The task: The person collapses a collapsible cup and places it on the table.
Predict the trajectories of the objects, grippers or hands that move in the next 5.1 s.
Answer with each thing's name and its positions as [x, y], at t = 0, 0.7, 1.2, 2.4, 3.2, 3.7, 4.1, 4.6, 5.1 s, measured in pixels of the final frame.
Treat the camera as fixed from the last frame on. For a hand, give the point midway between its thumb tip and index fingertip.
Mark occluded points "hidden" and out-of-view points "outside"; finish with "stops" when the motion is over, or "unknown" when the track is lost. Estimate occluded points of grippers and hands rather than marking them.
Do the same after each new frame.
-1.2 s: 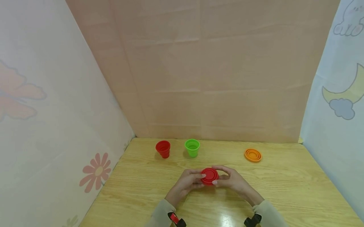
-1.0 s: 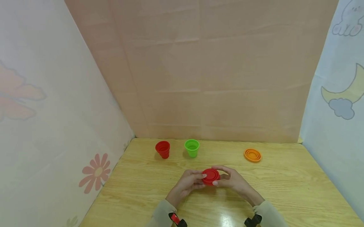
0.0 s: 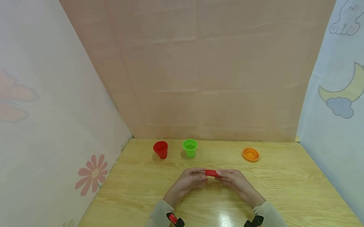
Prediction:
red collapsible cup: [213, 173] [213, 175] [212, 174] [213, 177] [214, 179] [216, 178] [217, 175] [219, 164] [221, 157]
left hand: [209, 176] [210, 177] [209, 177] [210, 179] [210, 177] [211, 176] [213, 173] [217, 163] [218, 156]
right hand: [220, 175] [220, 176] [221, 173] [222, 178] [224, 179] [225, 179] [226, 175] [228, 164] [230, 157]

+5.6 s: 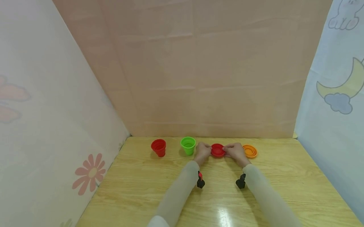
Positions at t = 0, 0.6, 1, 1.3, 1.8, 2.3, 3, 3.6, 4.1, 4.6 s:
green collapsible cup: [188, 146] [188, 146] [188, 146] [188, 146] [188, 146] [188, 146] [188, 146] [188, 145] [190, 147] [195, 152]
left hand: [215, 150] [215, 151] [215, 155] [215, 158] [193, 160] [185, 154] [188, 147] [189, 147] [191, 148] [197, 152]
right hand: [227, 151] [227, 151] [228, 150] [226, 148] [208, 149] [197, 150] [196, 147] [194, 146] [195, 148] [201, 152]

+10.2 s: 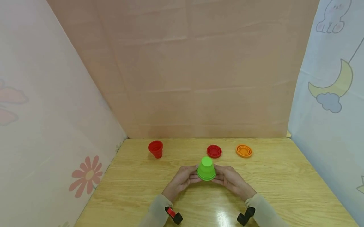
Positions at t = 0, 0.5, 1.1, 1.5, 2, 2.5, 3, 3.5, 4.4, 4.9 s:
green collapsible cup: [206, 169] [206, 172] [206, 173] [206, 174] [205, 176] [203, 177] [202, 176] [203, 175] [207, 172] [202, 171]

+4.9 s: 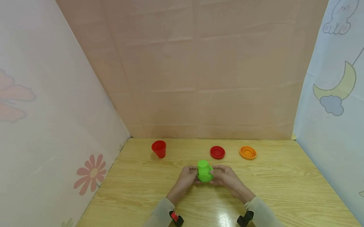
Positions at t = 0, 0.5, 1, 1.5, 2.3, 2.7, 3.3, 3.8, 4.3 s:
left hand: [202, 172] [202, 171] [204, 171] [207, 175] [204, 174] [204, 173] [205, 174] [208, 176] [211, 175]

